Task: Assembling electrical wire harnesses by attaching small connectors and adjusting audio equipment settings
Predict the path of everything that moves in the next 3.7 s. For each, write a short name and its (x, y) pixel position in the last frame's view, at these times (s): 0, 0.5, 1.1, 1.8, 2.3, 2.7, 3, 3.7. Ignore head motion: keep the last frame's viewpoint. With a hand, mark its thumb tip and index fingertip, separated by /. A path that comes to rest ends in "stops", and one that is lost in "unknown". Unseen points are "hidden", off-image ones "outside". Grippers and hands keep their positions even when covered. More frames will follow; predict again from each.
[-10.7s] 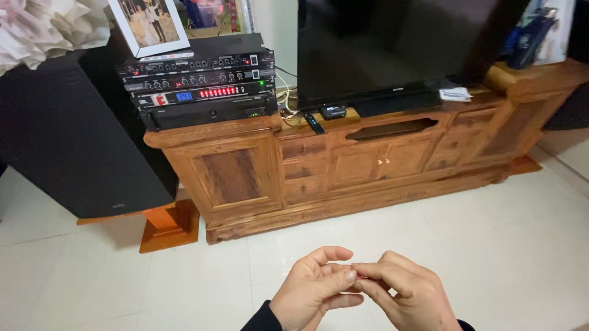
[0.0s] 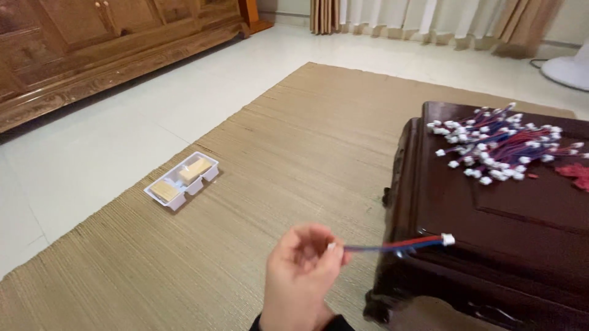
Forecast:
red and blue wire with white connectors: (391, 246) (501, 279) outside (502, 194) (509, 191) (535, 195) (544, 194) (538, 195)
small red connector clip: hidden hidden hidden (507, 195) (518, 192) (548, 196) (557, 195) (549, 197)
left hand: (339, 255)/(333, 237) (479, 275)/(469, 248) outside/(575, 234) (495, 191)/(499, 185) (498, 190)/(500, 185) (522, 192)/(515, 184) (530, 192)/(526, 182) (528, 194)/(522, 184)

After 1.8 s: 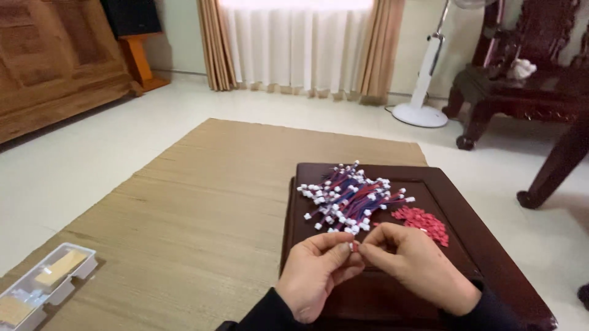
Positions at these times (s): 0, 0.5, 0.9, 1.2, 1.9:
red and blue wire with white connectors: (352, 246) (357, 242) (376, 242) stops
small red connector clip: (356, 246) (361, 244) (382, 243) stops
left hand: (346, 246)/(350, 238) (349, 242)/(353, 236) (368, 240)/(365, 232) stops
right hand: (366, 252)/(367, 258) (371, 254)/(361, 245) (390, 251)/(385, 245) (395, 249)/(389, 244) (389, 251)/(384, 244)

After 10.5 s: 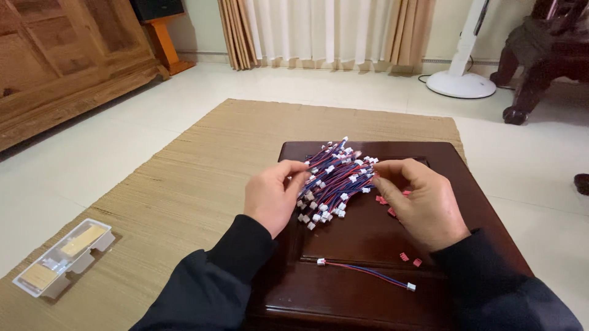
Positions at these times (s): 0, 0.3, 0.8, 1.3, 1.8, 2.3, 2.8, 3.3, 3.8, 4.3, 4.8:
red and blue wire with white connectors: (339, 168) (347, 172) (352, 188) (353, 197) (350, 200) (349, 205) (353, 204) (367, 240) (378, 258) (378, 258) (385, 281)
small red connector clip: hidden hidden (354, 192) (355, 198) (352, 201) (351, 207) hidden hidden hidden hidden hidden
red and blue wire with white connectors: hidden hidden hidden hidden hidden hidden hidden hidden (295, 197) (399, 158) (403, 190)
left hand: (306, 178)/(310, 171) (332, 181)/(335, 175) (344, 186)/(345, 177) (345, 192)/(344, 181) (343, 195)/(341, 181) (342, 199)/(341, 179) (348, 206)/(348, 182) (290, 215)/(275, 198) (277, 207)/(273, 204) (352, 195)/(354, 184) (364, 201)/(370, 190)
right hand: (374, 185)/(372, 171) (361, 183)/(362, 172) (358, 202)/(355, 191) (357, 209)/(352, 196) (353, 211)/(351, 201) (360, 214)/(354, 208) (359, 213)/(356, 211) (358, 244)/(354, 242) (410, 250)/(407, 246) (410, 258)/(413, 257) (406, 259)/(408, 257)

